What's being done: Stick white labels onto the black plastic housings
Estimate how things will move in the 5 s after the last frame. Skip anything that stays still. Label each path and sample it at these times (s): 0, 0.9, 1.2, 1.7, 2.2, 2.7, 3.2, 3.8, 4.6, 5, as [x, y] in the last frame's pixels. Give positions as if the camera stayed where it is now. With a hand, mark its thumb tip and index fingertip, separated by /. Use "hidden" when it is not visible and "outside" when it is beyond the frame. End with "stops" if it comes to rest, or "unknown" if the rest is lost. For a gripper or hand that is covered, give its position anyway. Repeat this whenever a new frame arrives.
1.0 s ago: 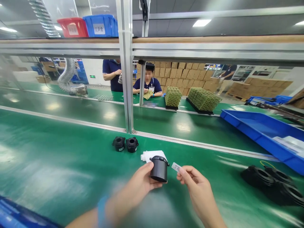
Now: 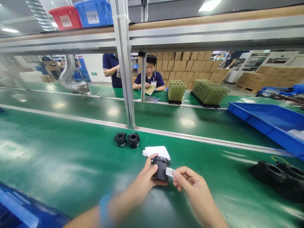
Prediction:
black plastic housing: [161, 168] [162, 172] [162, 173] [162, 173] [162, 172] [162, 172] [162, 171] [158, 167] [161, 169] [146, 153]
small white label: [170, 172] [165, 179] [165, 179] [165, 179] [165, 180] [165, 180] [166, 181] [158, 172] [164, 180] [173, 179]
left hand: [158, 163]/[158, 155] [158, 169]/[158, 157] [158, 169]/[158, 157] [158, 170]/[158, 157] [158, 170]/[158, 157] [157, 171]/[158, 157] [162, 174]/[159, 158] [155, 162]/[157, 155] [158, 168]/[156, 155] [146, 156]/[141, 143]
right hand: [173, 170]/[174, 179] [168, 177]/[171, 187] [169, 179]/[171, 188] [169, 179]/[171, 189] [168, 178]/[171, 188] [168, 179]/[171, 189] [168, 178]/[171, 189] [172, 172]/[170, 183] [169, 177]/[170, 186] [178, 180]/[180, 191]

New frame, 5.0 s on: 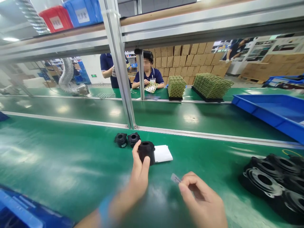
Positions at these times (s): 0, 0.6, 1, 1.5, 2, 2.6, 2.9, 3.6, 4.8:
black plastic housing: [147, 153] [161, 169] [163, 172] [163, 171] [163, 171] [163, 172] [163, 172] [159, 167] [161, 173]
small white label: [176, 179] [173, 174] [169, 178] [168, 179] [168, 179] [167, 179] [167, 179] [166, 176] [159, 180]
left hand: [147, 156]/[141, 143] [157, 161]/[165, 163] [160, 167]/[159, 157] [160, 168]/[158, 157] [159, 168]/[157, 156] [159, 169]/[158, 156] [160, 170]/[157, 156] [161, 169]/[156, 151] [176, 199]/[164, 160]
right hand: [180, 181]/[183, 192] [175, 171]/[177, 182] [173, 177]/[176, 187] [172, 177]/[175, 187] [171, 177]/[174, 187] [172, 177]/[174, 187] [171, 177]/[174, 187] [173, 175]/[169, 179] [168, 183]/[167, 164]

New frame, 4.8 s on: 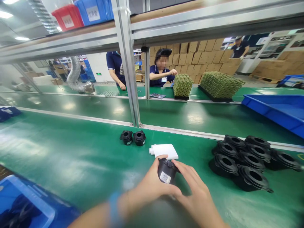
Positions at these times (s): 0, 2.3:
left hand: [182, 197]/[170, 159] [171, 168]/[167, 158]
right hand: [173, 182]/[173, 163] [183, 170]/[171, 157]

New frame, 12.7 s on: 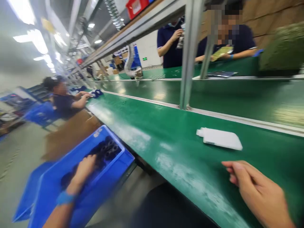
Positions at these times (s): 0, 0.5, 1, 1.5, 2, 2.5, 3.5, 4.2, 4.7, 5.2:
left hand: [100, 162]/[99, 158] [168, 205]/[173, 204] [171, 204]/[174, 205] [173, 203]/[174, 207] [173, 204]/[176, 212] [173, 204]/[176, 211] [167, 179]/[169, 175] unknown
right hand: [236, 168]/[225, 169] outside [184, 209]/[180, 210] [179, 206]/[177, 207] [174, 204]/[175, 207] [174, 203]/[174, 205] [171, 185]/[172, 182] [172, 221]/[165, 215] [179, 219]/[174, 203] [184, 214]/[180, 204]

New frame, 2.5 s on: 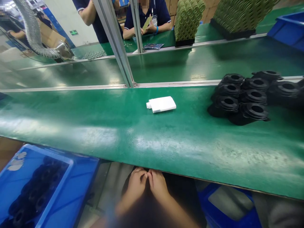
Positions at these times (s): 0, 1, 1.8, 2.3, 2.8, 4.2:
left hand: [146, 174]/[149, 177] [136, 158]/[136, 154] unknown
right hand: [147, 173]/[148, 173] [141, 161]/[141, 157] [148, 187]/[142, 187] [153, 181]/[147, 172] [155, 175]/[151, 170] [147, 172]/[148, 174]

